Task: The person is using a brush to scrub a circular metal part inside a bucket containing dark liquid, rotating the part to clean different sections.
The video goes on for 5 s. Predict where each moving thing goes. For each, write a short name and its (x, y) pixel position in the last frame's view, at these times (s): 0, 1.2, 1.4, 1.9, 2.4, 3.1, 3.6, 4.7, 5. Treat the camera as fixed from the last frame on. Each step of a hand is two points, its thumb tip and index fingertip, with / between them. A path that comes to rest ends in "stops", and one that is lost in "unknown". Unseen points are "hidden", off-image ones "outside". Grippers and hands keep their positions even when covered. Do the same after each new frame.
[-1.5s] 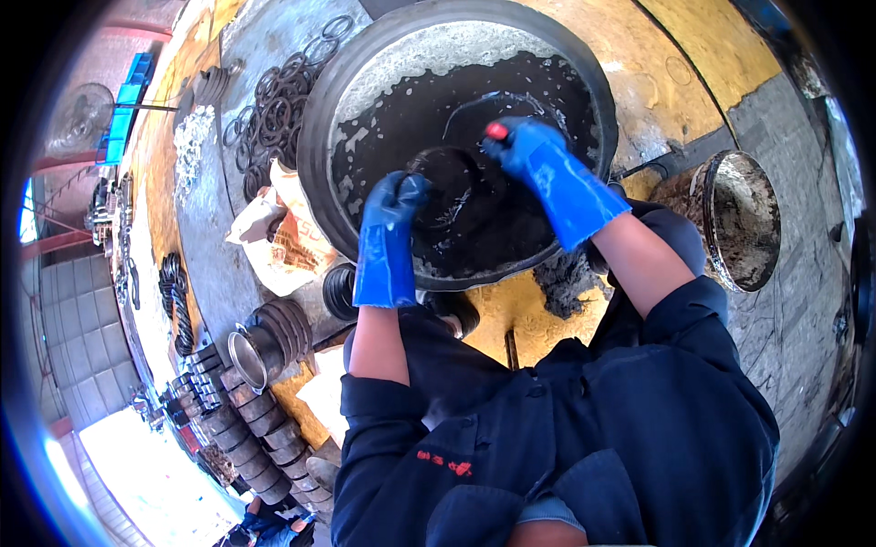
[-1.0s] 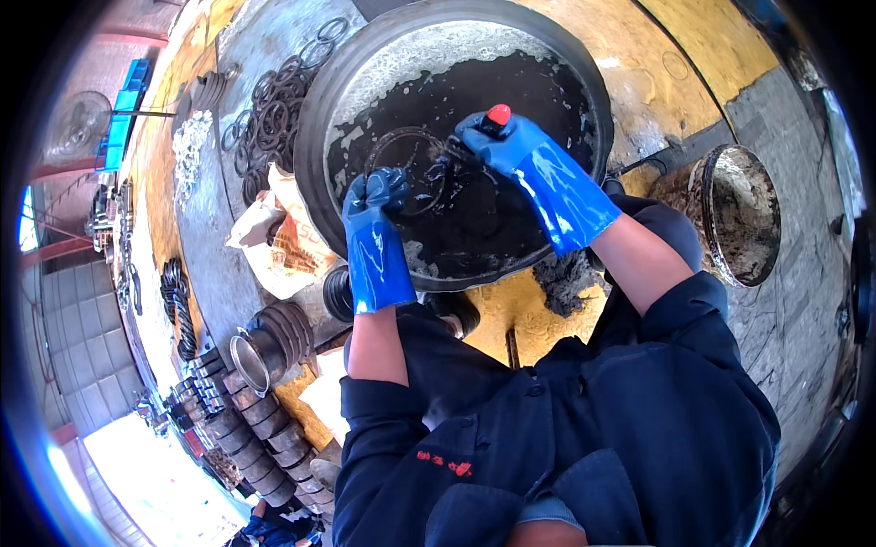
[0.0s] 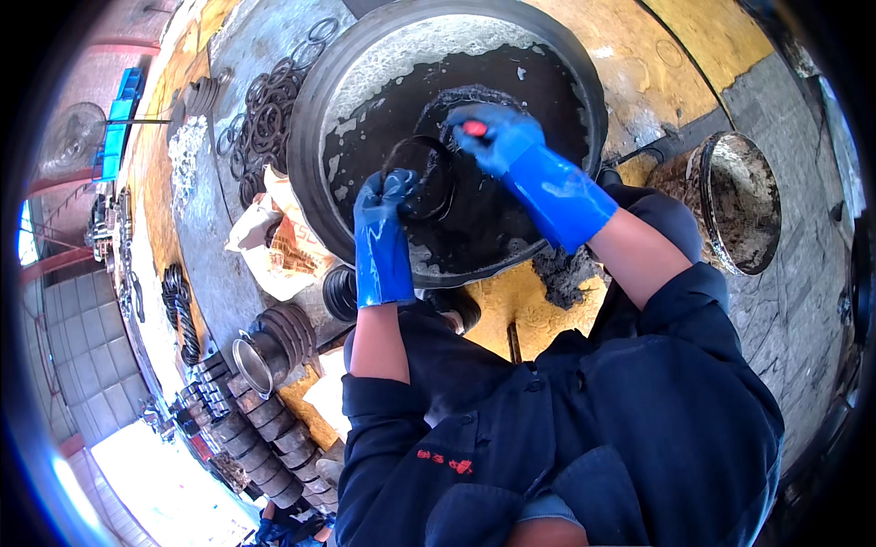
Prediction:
dark metal ring: (419, 179) (416, 191) (432, 182) (417, 200) (419, 185) (420, 178) (425, 170) stops
brush with red-tipped black handle: (463, 134) (446, 153) (468, 128) (443, 153) (466, 208) (496, 128) (494, 123) (447, 162) (467, 168)
left hand: (403, 178)/(404, 171) (419, 194)/(425, 183) (421, 190)/(426, 178) (386, 177)/(413, 174) (389, 181)/(399, 175) (387, 181)/(400, 176) (402, 176)/(412, 172) (412, 177)/(416, 171) (413, 177)/(412, 165)
right hand: (458, 134)/(456, 120) (429, 159)/(417, 155) (454, 132)/(452, 134) (424, 159)/(414, 153) (472, 211)/(456, 196) (479, 128)/(477, 124) (471, 120)/(470, 125) (451, 159)/(442, 140) (459, 169)/(450, 180)

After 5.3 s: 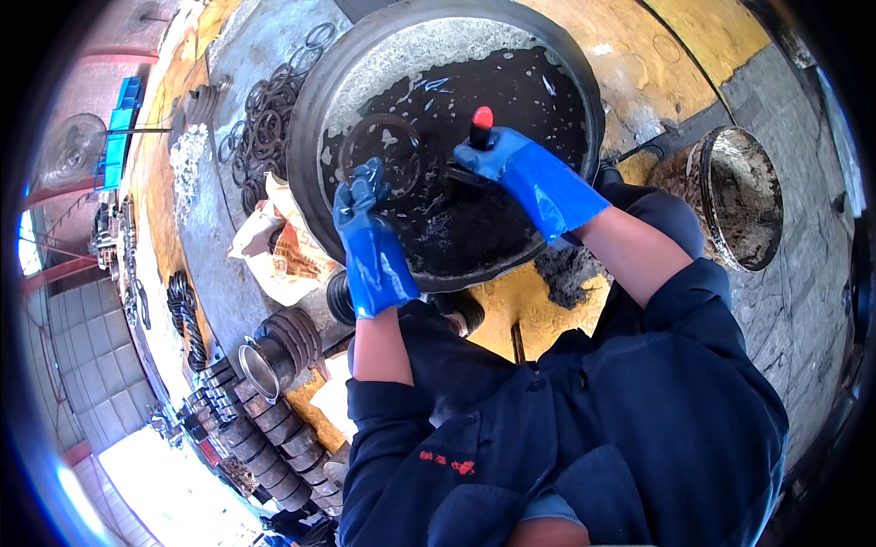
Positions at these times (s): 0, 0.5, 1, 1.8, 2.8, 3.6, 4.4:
dark metal ring: (381, 157) (418, 169) (405, 172) (422, 156) (414, 159) (372, 146) (387, 173)
brush with red-tipped black handle: (474, 148) (467, 169) (458, 140) (455, 162) (486, 104) (507, 100) (525, 90)
left hand: (362, 179)/(366, 166) (404, 177)/(379, 155) (392, 191)/(390, 190) (400, 181)/(401, 171) (392, 186)/(386, 172) (354, 180)/(361, 171) (347, 195)/(357, 184)
right hand: (450, 157)/(460, 160) (466, 178)/(463, 161) (451, 157)/(450, 146) (444, 164)/(439, 164) (473, 102)/(469, 104) (493, 90)/(489, 97) (515, 77)/(508, 89)

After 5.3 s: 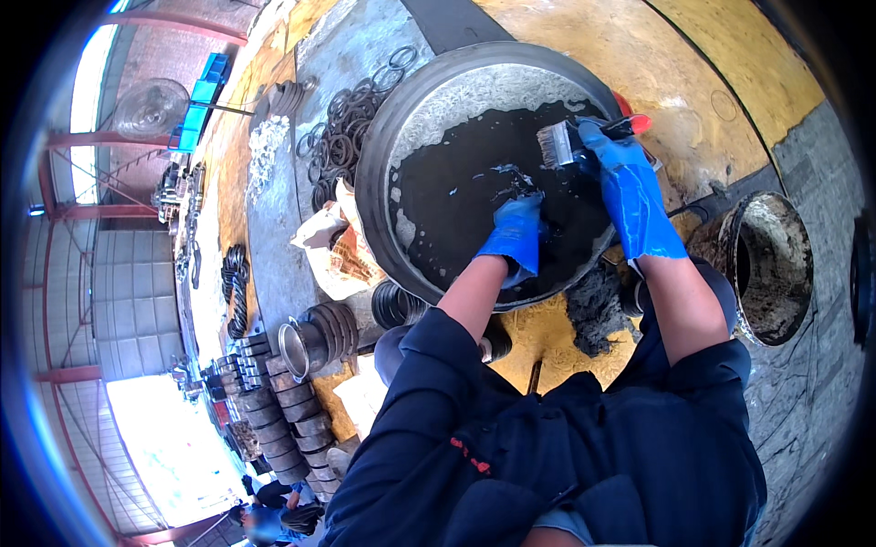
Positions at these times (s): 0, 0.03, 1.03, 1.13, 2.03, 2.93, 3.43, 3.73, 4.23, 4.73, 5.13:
dark metal ring: hidden hidden (528, 236) (505, 242) (477, 203) (488, 188) (450, 173) (477, 174) (499, 212) (477, 184) (491, 185)
brush with red-tipped black handle: (590, 137) (592, 137) (573, 164) (554, 166) (495, 211) (528, 178) (534, 178) (530, 186) (541, 185) (523, 178) (526, 194)
left hand: (549, 218)/(539, 198) (550, 218)/(542, 199) (512, 237)/(512, 231) (493, 234)/(495, 229) (465, 216)/(467, 205) (475, 207)/(475, 195) (440, 196)/(437, 183) (459, 200)/(458, 190) (476, 214)/(473, 201) (463, 202)/(464, 197) (472, 203)/(475, 197)
right hand: (588, 124)/(578, 126) (591, 124)/(582, 125) (559, 157)/(555, 169) (540, 161)/(532, 172) (500, 203)/(487, 179) (519, 187)/(523, 174) (521, 183)/(526, 188) (505, 189)/(514, 191) (535, 190)/(541, 179) (512, 187)/(514, 180) (508, 199)/(514, 198)

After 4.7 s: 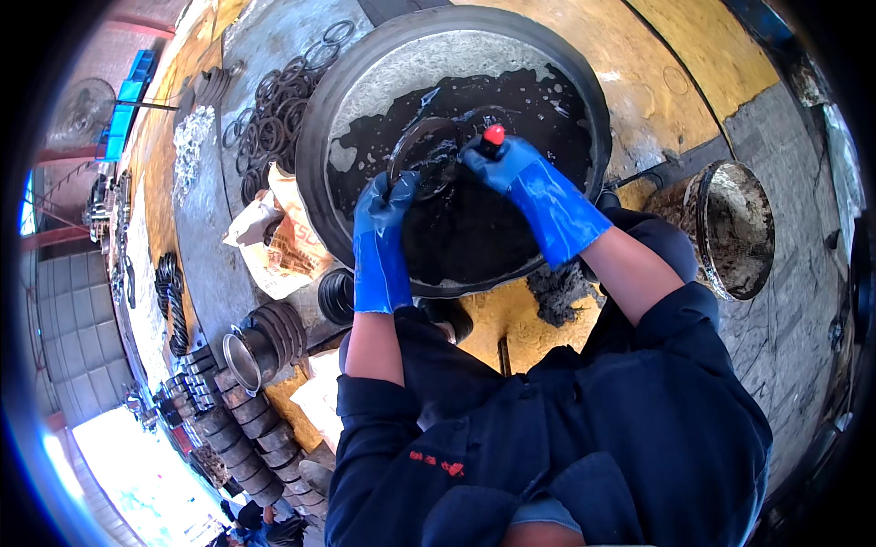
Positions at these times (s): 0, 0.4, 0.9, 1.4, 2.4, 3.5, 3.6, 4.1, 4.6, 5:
dark metal ring: (426, 160) (442, 160) (425, 176) (421, 146) (449, 172) (422, 187) (428, 191) (428, 192) (412, 185) (406, 188)
brush with red-tipped black handle: (478, 150) (479, 167) (459, 158) (519, 132) (478, 162) (498, 152) (485, 137) (467, 149) (478, 167) (484, 171)
left hand: (412, 181)/(412, 175) (422, 182)/(424, 175) (426, 199)/(422, 182) (396, 177)/(401, 171) (424, 182)/(432, 181) (399, 182)/(402, 175) (405, 183)/(409, 177) (405, 181)/(405, 173) (392, 178)/(394, 172) (384, 179)/(387, 172)
right hand: (466, 160)/(467, 154) (461, 174)/(465, 173) (444, 163)/(441, 163) (511, 120)/(509, 133) (463, 171)/(465, 173) (485, 147)/(489, 143) (466, 153)/(462, 143) (453, 166)/(447, 150) (464, 174)/(472, 176) (473, 175)/(482, 173)

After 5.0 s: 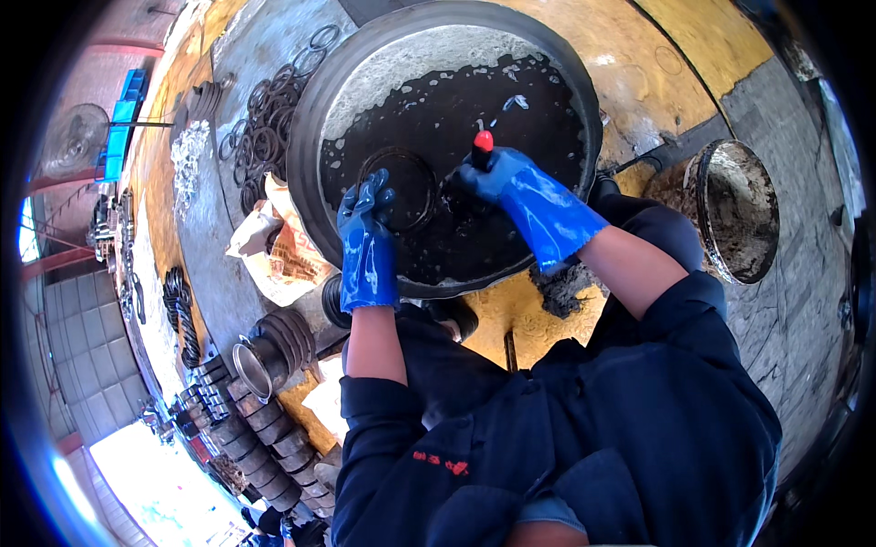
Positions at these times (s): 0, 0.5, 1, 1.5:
dark metal ring: (397, 190) (413, 187) (392, 175) (405, 169)
brush with red-tipped black handle: (474, 167) (452, 151) (467, 173) (467, 164)
left hand: (373, 184)/(377, 175) (389, 179)/(392, 173) (365, 176)/(367, 166) (392, 178)/(370, 159)
right hand: (462, 172)/(473, 168) (446, 163)/(442, 144) (459, 173)/(462, 174) (451, 177)/(461, 166)

